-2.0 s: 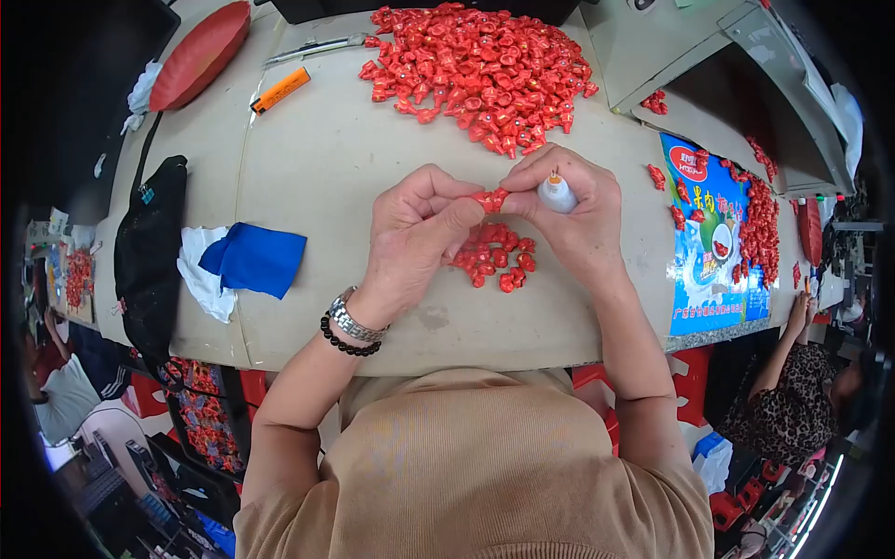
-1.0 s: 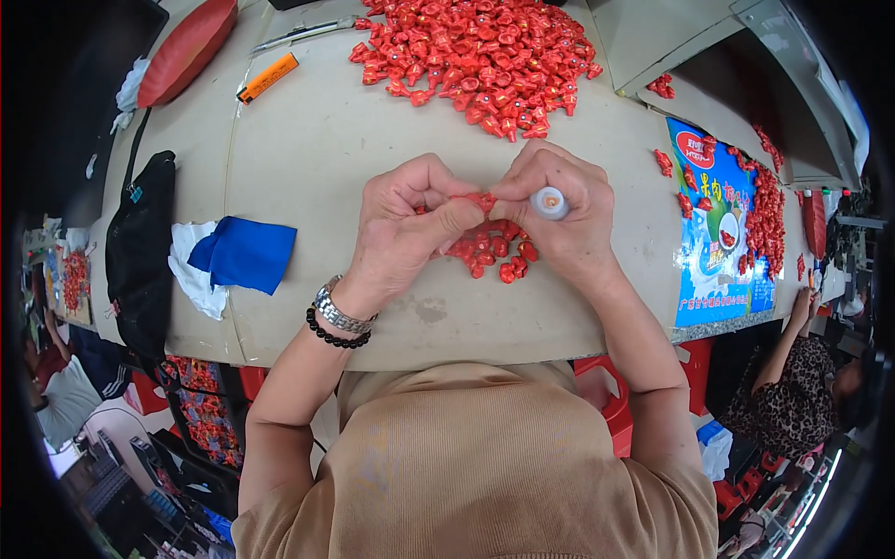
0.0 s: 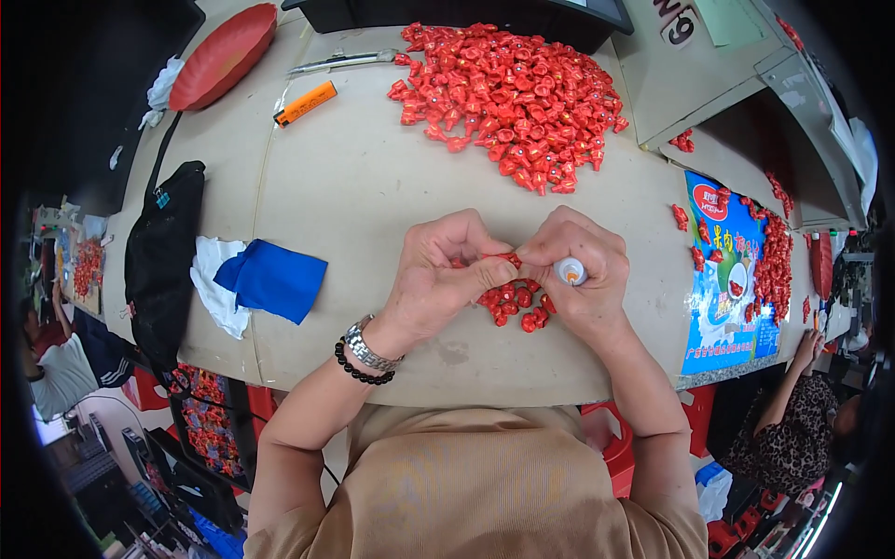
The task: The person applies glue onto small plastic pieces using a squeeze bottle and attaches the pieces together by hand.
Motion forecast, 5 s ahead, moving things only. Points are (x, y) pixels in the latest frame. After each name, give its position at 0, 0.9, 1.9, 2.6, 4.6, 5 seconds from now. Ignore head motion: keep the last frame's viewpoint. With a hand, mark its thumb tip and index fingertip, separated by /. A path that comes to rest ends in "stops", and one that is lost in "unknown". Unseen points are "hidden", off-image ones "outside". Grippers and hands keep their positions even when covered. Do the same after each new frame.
small glue squeeze bottle: (569, 271) (570, 263) (572, 240) (571, 237) (580, 221) (578, 222)
assembled red plastic figure: (509, 260) (508, 253) (515, 233) (519, 240) (518, 230) (518, 231)
left hand: (511, 266)/(497, 265) (509, 259)/(497, 256) (454, 194)/(514, 216) (496, 234)/(518, 220) (501, 238)/(506, 228) (502, 239)/(506, 231)
right hand: (537, 263)/(533, 260) (523, 257)/(530, 249) (526, 250)/(526, 213) (520, 250)/(533, 226) (528, 233)/(532, 224) (525, 231)/(529, 226)

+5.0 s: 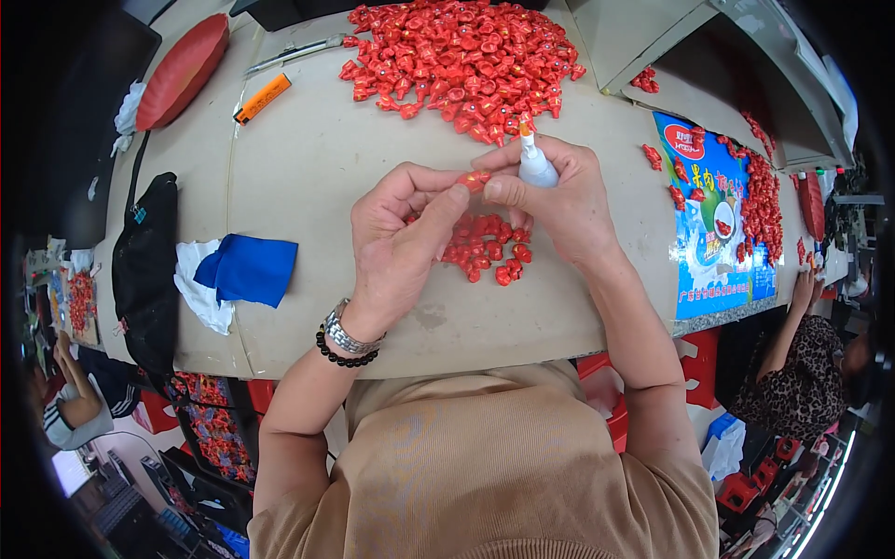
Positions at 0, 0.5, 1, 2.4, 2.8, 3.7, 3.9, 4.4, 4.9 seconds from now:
left hand: (457, 191)/(462, 184) (456, 202)/(455, 195) (459, 189)/(467, 181) (458, 192)/(463, 197) (457, 192)/(461, 199) (452, 185)/(463, 193) (454, 188)/(463, 196) stops

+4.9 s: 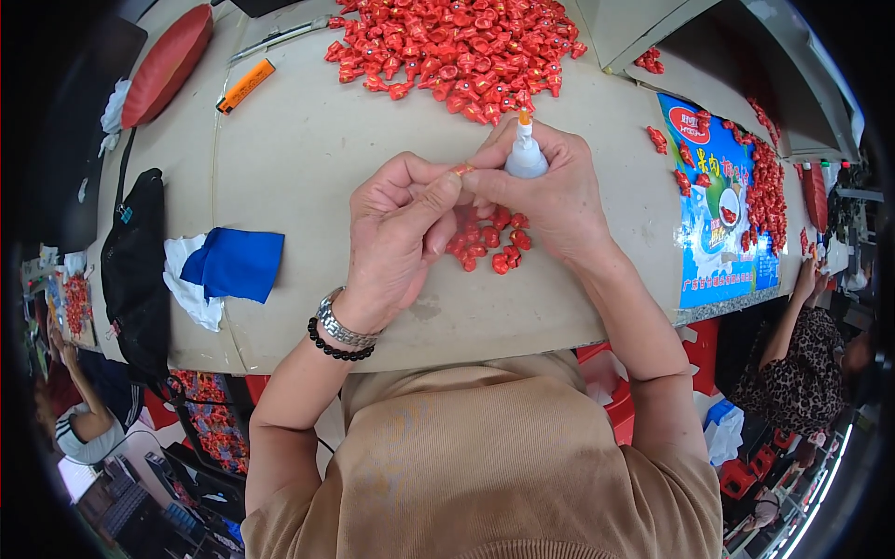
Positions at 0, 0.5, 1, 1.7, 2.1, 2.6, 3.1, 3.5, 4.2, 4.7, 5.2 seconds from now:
small glue squeeze bottle: (526, 158) (525, 159) (533, 155) (683, 122) (617, 108) (559, 125) (594, 132) (571, 165) (549, 167) stops
assembled red plastic figure: (463, 170) (463, 172) (469, 164) hidden hidden (659, 135) stops
red plastic cone-shaped piece: hidden hidden hidden (408, 182) (401, 151) (432, 161) (428, 151) (429, 156) (437, 161) stops
red plastic cone-shaped piece: hidden hidden hidden (370, 193) (387, 201) (410, 217) (410, 207) (415, 210) (419, 215) (415, 214) hidden
left hand: (452, 177)/(453, 184) (448, 175)/(451, 186) (453, 171)/(458, 176) (363, 134)/(398, 122) (406, 158)/(422, 124) (418, 154)/(455, 106) (403, 147)/(440, 134) (410, 145)/(443, 159) (421, 151)/(450, 168) (416, 152)/(446, 167) (414, 149)/(437, 155)
right hand: (472, 174)/(478, 174) (471, 179)/(477, 176) (475, 167)/(484, 165) (662, 136)/(668, 135) (579, 111)/(580, 93) (533, 148)/(538, 95) (578, 150)/(599, 104) (541, 177)/(567, 145) (520, 184)/(542, 152) stops

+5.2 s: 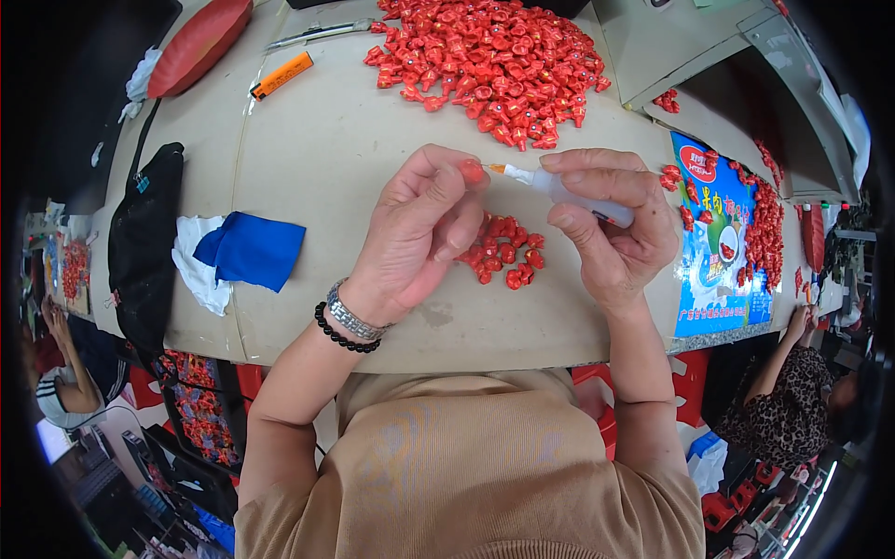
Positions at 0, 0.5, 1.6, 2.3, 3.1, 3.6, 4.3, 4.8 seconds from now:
small glue squeeze bottle: (578, 194) (586, 196) (598, 182) (580, 176) (582, 182) stops
red plastic cone-shaped piece: (471, 172) (467, 166) (461, 166) (454, 177) (456, 183) stops
left hand: (450, 162)/(470, 171) (450, 168)/(463, 155) (438, 156)/(465, 163) (426, 150)/(466, 180) (425, 151)/(465, 188) stops
right hand: (549, 205)/(573, 179) (556, 204)/(583, 181) (582, 184)/(600, 157) (566, 177)/(583, 152) (566, 182)/(584, 156) (570, 184)/(588, 158) (562, 189)/(574, 163) (568, 189)/(584, 161)

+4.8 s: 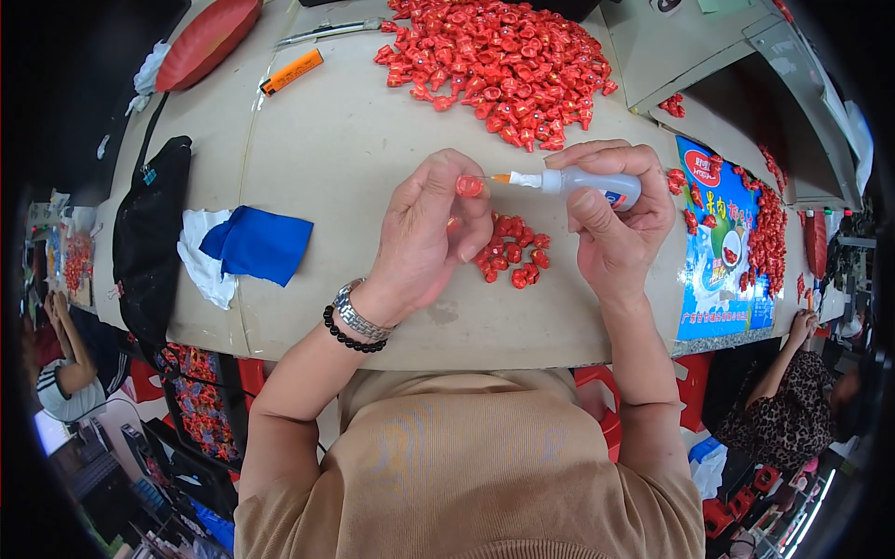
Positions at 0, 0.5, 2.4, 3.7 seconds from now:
small glue squeeze bottle: (589, 186) (585, 191) (576, 199) (578, 180)
red plastic cone-shaped piece: (470, 186) hidden hidden (455, 166)
red plastic cone-shaped piece: (453, 224) hidden hidden (439, 211)
right hand: (575, 189)/(592, 162) (569, 194)/(585, 167) (554, 203)/(575, 181) (567, 182)/(584, 157)

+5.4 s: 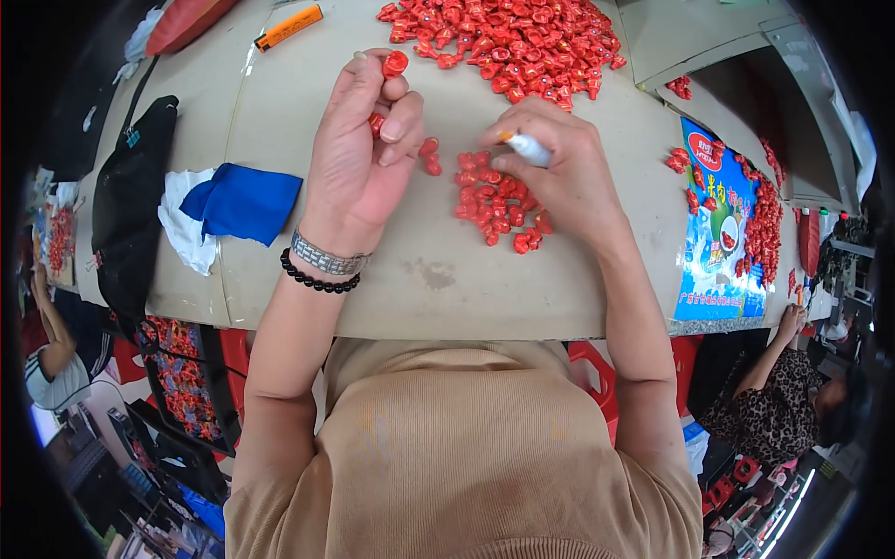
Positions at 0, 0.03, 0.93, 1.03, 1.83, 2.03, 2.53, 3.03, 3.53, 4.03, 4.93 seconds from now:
small glue squeeze bottle: (529, 148) (520, 151) (613, 142) (614, 148) (586, 152) (582, 153) (581, 142) (582, 178) (588, 182) stops
red plastic cone-shaped piece: (394, 63) (395, 63) (492, 130) (497, 132) (505, 143) (504, 149) (507, 143) (520, 170) (521, 164) (523, 164) (531, 165)
small rounded red plastic piece: hidden hidden (543, 135) (544, 136) (522, 144) (519, 147) (520, 140) (531, 164) (533, 161) (536, 161) (542, 162)
left hand: (355, 54)/(391, 61) (354, 55)/(390, 59) (462, 106)/(494, 129) (465, 106)/(495, 132) (484, 124)/(483, 148) (484, 132)/(481, 153) (492, 129)/(482, 150) (504, 160)/(491, 173) (508, 155)/(494, 163) (508, 157)/(494, 165) (519, 158)/(500, 166)
right hand: (505, 152)/(503, 135) (503, 153)/(496, 142) (548, 135)/(556, 125) (547, 137)/(559, 125) (529, 145)/(537, 133) (515, 149)/(529, 139) (520, 139)/(533, 140) (525, 170)/(544, 166) (523, 161)/(548, 166) (524, 166)/(549, 165) (531, 163)/(555, 164)

